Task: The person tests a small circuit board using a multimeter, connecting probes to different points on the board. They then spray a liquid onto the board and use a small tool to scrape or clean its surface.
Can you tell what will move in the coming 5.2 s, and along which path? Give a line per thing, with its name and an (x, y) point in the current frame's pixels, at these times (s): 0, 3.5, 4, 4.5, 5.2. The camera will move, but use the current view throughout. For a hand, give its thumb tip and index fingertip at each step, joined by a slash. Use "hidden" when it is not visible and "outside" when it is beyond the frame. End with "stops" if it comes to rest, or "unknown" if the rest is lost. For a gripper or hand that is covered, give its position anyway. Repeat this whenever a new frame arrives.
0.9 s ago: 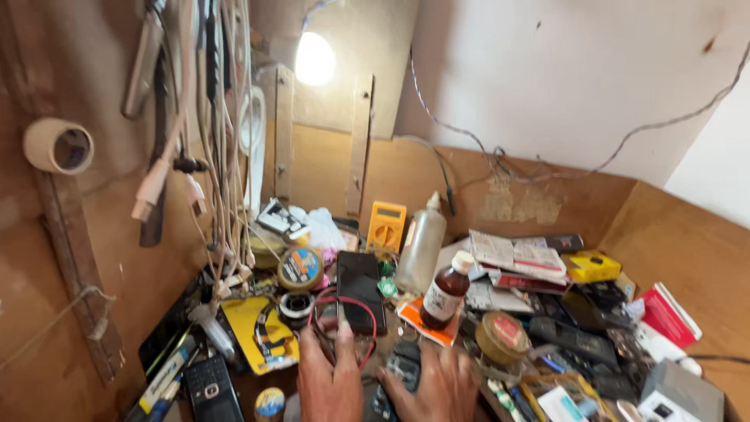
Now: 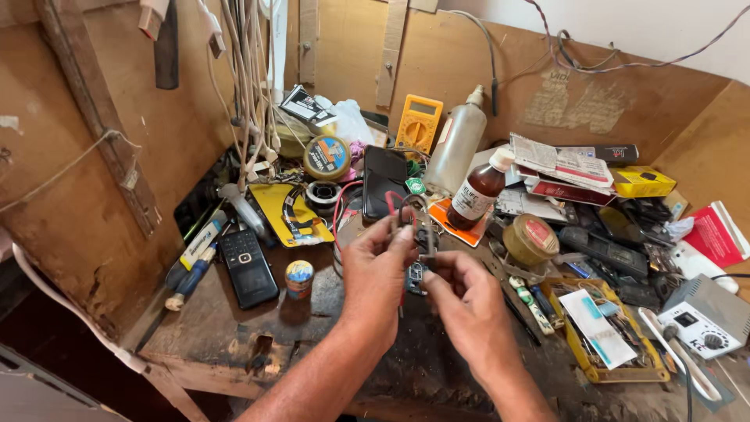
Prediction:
red multimeter probe: (395, 234) (428, 268) (429, 274) (434, 270) (441, 254)
grey multimeter probe with black lead: (429, 237) (455, 270) (458, 274) (462, 270) (466, 232)
left hand: (409, 228)/(412, 212) (422, 129)/(410, 132) (421, 127)/(413, 129) (421, 124)/(418, 129) (445, 258)/(445, 259)
right hand: (427, 275)/(424, 266) (428, 272)/(439, 280) (426, 277)/(439, 286) (428, 276)/(441, 284) (437, 249)/(432, 253)

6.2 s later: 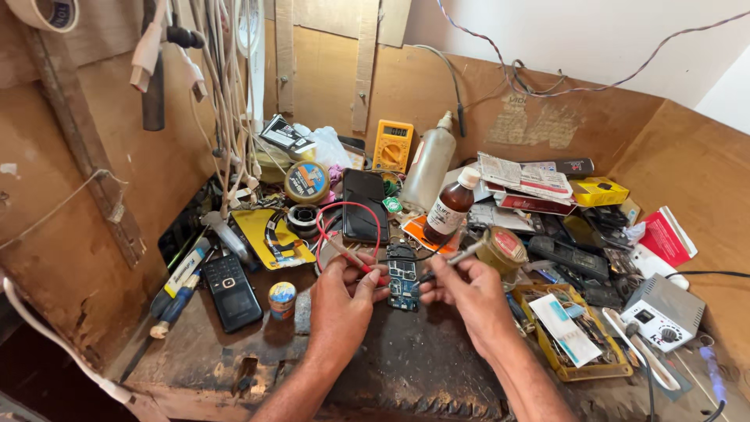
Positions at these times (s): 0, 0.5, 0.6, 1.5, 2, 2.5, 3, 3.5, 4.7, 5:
red multimeter probe: (355, 260) (372, 258) (373, 258) (370, 257) (366, 259) (359, 257) (351, 261) (354, 262) (355, 271) (355, 270)
grey multimeter probe with black lead: (457, 258) (459, 268) (460, 268) (459, 270) (453, 273) (449, 274) (447, 275) (446, 275) (440, 280) (440, 280)
left hand: (375, 272)/(373, 262) (392, 269)/(384, 263) (391, 270)/(384, 264) (389, 272)/(382, 267) (388, 271)/(377, 270) (380, 269)/(376, 269) (370, 270)/(367, 268) (373, 273)/(368, 270) (368, 276)/(364, 274) (368, 277)/(363, 274)
right hand: (438, 261)/(428, 267) (431, 281)/(427, 278) (431, 281)/(428, 279) (429, 280)/(426, 279) (425, 285)/(422, 278) (419, 287)/(416, 280) (419, 285)/(414, 278) (418, 285)/(413, 278) stops

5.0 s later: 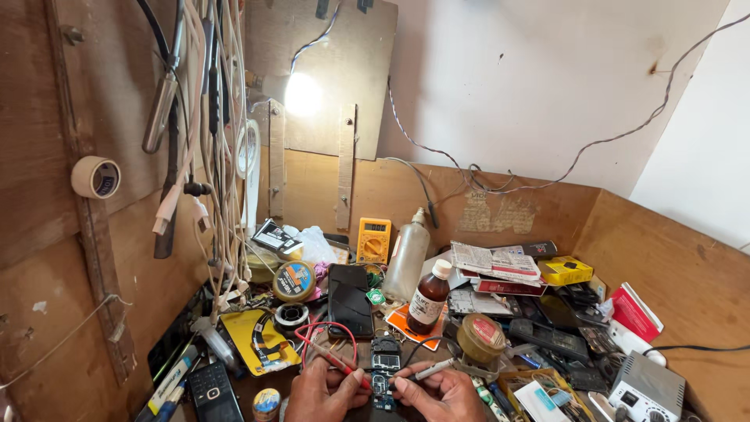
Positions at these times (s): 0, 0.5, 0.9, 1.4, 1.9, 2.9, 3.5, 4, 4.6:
red multimeter probe: (343, 367) (342, 366) (344, 366) (342, 366) (370, 354) hidden (408, 382) (406, 372) (406, 353)
grey multimeter probe with black lead: (429, 372) (429, 371) (429, 371) (429, 371) (429, 370) hidden (423, 386) (423, 372) (423, 354)
left hand: (357, 373)/(352, 370) (356, 372)/(352, 370) (355, 373)/(350, 368) (357, 372)/(351, 368) (384, 368)/(380, 357) (371, 256)/(370, 254) (371, 243)/(365, 240) (369, 244)/(363, 246) (405, 370)/(396, 361)

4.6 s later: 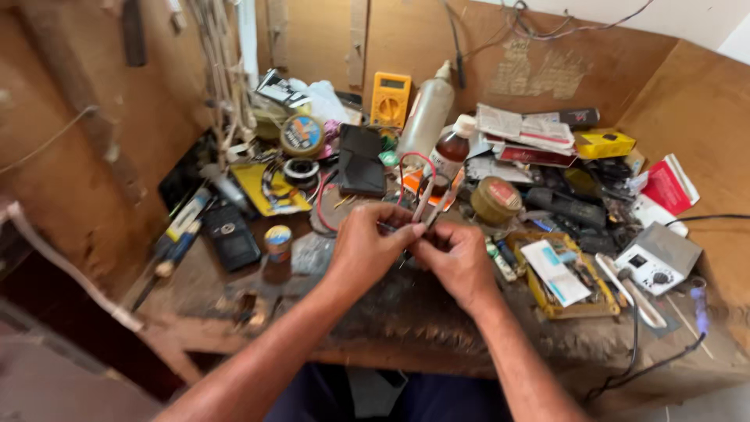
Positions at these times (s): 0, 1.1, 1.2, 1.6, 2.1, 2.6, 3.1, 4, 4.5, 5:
red multimeter probe: (421, 209) (364, 212) (363, 212) (361, 213) (352, 209) (354, 205) (357, 205) (353, 204) (354, 212) (356, 213)
grey multimeter probe with black lead: (438, 211) (444, 223) (441, 224) (444, 221) (442, 220) (441, 225) (441, 223) (438, 225) (437, 232) (437, 233)
left hand: (418, 223)/(410, 217) (376, 220)/(367, 212) (376, 220)/(367, 212) (373, 223)/(369, 212) (364, 216)/(362, 208) (368, 212)/(365, 205) (370, 213)/(365, 206) (368, 213)/(359, 208) (367, 218)/(360, 205) (367, 219)/(359, 207)
right hand: (410, 237)/(414, 245) (413, 239)/(410, 233) (413, 239)/(409, 233) (416, 236)/(413, 228) (414, 231)/(411, 225) (411, 233)/(411, 229) (410, 232)/(409, 229) (408, 235)/(408, 233) (407, 241)/(408, 240) (408, 241)/(408, 242)

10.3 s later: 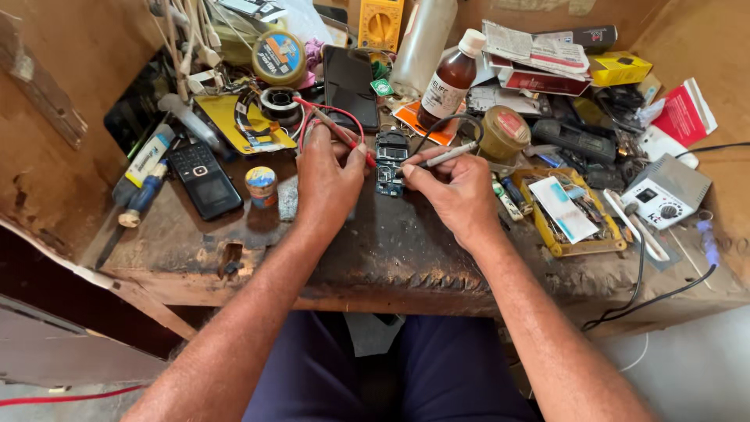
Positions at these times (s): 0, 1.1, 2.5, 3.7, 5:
grey multimeter probe with black lead: (446, 156) (439, 161) (440, 162) (439, 159) (398, 142)
left hand: (360, 145)/(349, 138) (357, 150)/(348, 144) (358, 150)/(349, 143) (358, 149)/(349, 144) (384, 140)/(368, 134)
right hand: (408, 171)/(409, 169) (404, 174)/(404, 171) (404, 176)/(403, 172) (405, 172)/(405, 169) (403, 163)/(404, 144)

